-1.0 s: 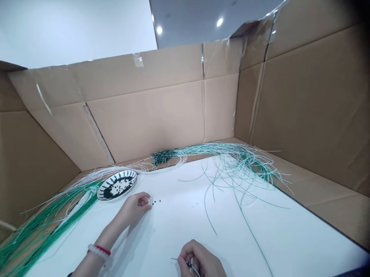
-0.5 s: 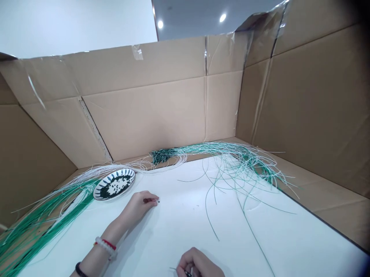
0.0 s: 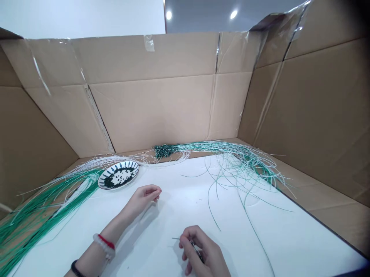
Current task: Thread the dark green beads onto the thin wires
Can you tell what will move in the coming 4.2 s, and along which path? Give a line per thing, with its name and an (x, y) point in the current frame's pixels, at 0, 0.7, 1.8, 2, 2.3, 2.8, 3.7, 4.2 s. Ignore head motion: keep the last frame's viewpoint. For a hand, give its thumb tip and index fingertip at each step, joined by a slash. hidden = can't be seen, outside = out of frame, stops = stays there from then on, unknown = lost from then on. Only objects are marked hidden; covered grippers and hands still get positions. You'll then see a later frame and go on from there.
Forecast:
thin green wire strung with beads: (195, 249) (125, 263) outside outside outside outside outside outside
dark green bead: hidden (90, 258) outside outside outside outside outside outside
left hand: (162, 189)/(161, 194) (93, 255)/(96, 257) outside outside outside outside outside outside
right hand: (175, 230)/(179, 244) (108, 255)/(106, 265) outside outside outside outside outside outside

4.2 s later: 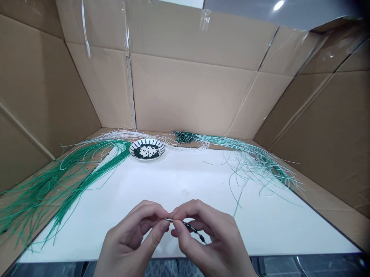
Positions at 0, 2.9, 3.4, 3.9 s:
thin green wire strung with beads: (190, 227) (193, 217) (192, 219) (191, 215)
right hand: (178, 224)/(171, 227) (186, 219)/(180, 230) (185, 221)/(179, 229) (181, 213)/(177, 225)

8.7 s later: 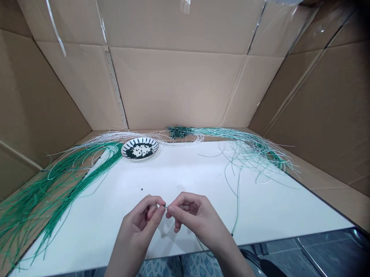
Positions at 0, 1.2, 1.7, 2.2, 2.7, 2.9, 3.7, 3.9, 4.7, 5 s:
thin green wire strung with beads: (191, 223) (194, 225) (194, 228) (191, 233) (199, 232) (199, 225) (188, 222) (186, 220) (194, 218) (194, 218)
dark green bead: (164, 205) (167, 218) (168, 223) (167, 225) (171, 221) (172, 219) hidden hidden hidden hidden
left hand: (164, 203)/(163, 209) (166, 216)/(167, 219) (165, 222)/(168, 224) (159, 228)/(166, 227) unknown
right hand: (162, 212)/(169, 215) (175, 220)/(170, 227) (178, 222)/(174, 233) (176, 229)/(170, 239) (172, 229)/(164, 225) (174, 223)/(171, 216) (171, 220)/(168, 222) (176, 219)/(177, 220) (185, 214)/(180, 223) (185, 213)/(181, 222)

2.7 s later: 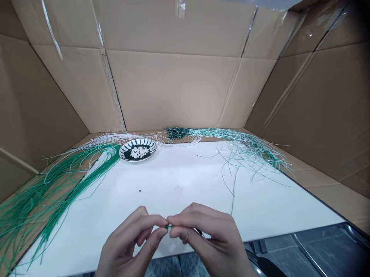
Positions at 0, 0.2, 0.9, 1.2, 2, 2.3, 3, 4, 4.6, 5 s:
thin green wire strung with beads: (195, 230) (195, 224) (185, 222) (184, 220) (191, 217) (191, 217) (183, 214) (176, 206) (179, 199) (183, 205)
right hand: (169, 228)/(162, 225) (171, 222)/(169, 216) (169, 220)/(166, 222) (174, 219)/(175, 220) (182, 214)/(177, 223) (183, 212)/(178, 221) (161, 207)/(159, 211) (156, 207)/(157, 209) (162, 197)/(154, 200) (164, 207)/(151, 207)

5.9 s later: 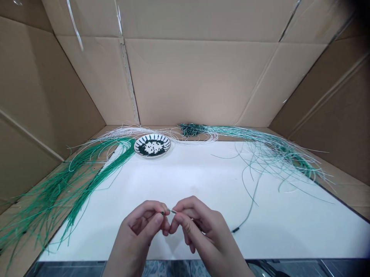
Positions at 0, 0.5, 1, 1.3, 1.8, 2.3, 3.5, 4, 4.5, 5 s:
thin green wire strung with beads: (192, 223) outside (213, 271) (212, 274) outside outside (220, 266) (209, 240) (202, 223) (202, 224)
dark green bead: (163, 213) (184, 272) (179, 249) (176, 245) (178, 252) (180, 254) (188, 257) (175, 227) (168, 210) (178, 212)
left hand: (168, 208)/(167, 215) (195, 265)/(179, 256) (186, 240)/(176, 247) (182, 239)/(172, 240) (182, 238)/(171, 250) (181, 236)/(173, 247) (196, 245)/(183, 249) unknown
right hand: (175, 212)/(171, 216) (189, 270)/outside (188, 253)/(192, 268) (185, 249)/(192, 270) (183, 257)/outside (185, 262)/outside (196, 249)/(194, 262) unknown

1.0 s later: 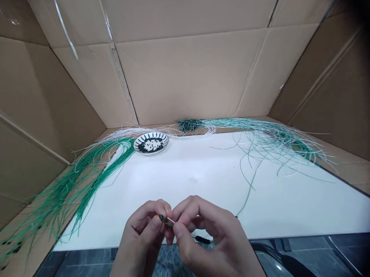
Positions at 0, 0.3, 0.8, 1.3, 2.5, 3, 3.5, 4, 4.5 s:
thin green wire strung with beads: (198, 239) (196, 240) (195, 244) (197, 248) (204, 234) (198, 217) (193, 205) (194, 205) (193, 210)
dark green bead: (162, 217) (161, 216) (163, 221) (165, 222) (171, 224) (164, 203) (159, 192) (171, 196) (168, 198)
left hand: (171, 211)/(166, 222) (169, 212)/(163, 218) (168, 212)/(163, 226) (168, 210)/(164, 224) (179, 215)/(172, 224) unknown
right hand: (176, 226)/(179, 237) (173, 223)/(178, 238) (172, 230)/(178, 251) (174, 234)/(182, 260) (183, 222)/(181, 232) unknown

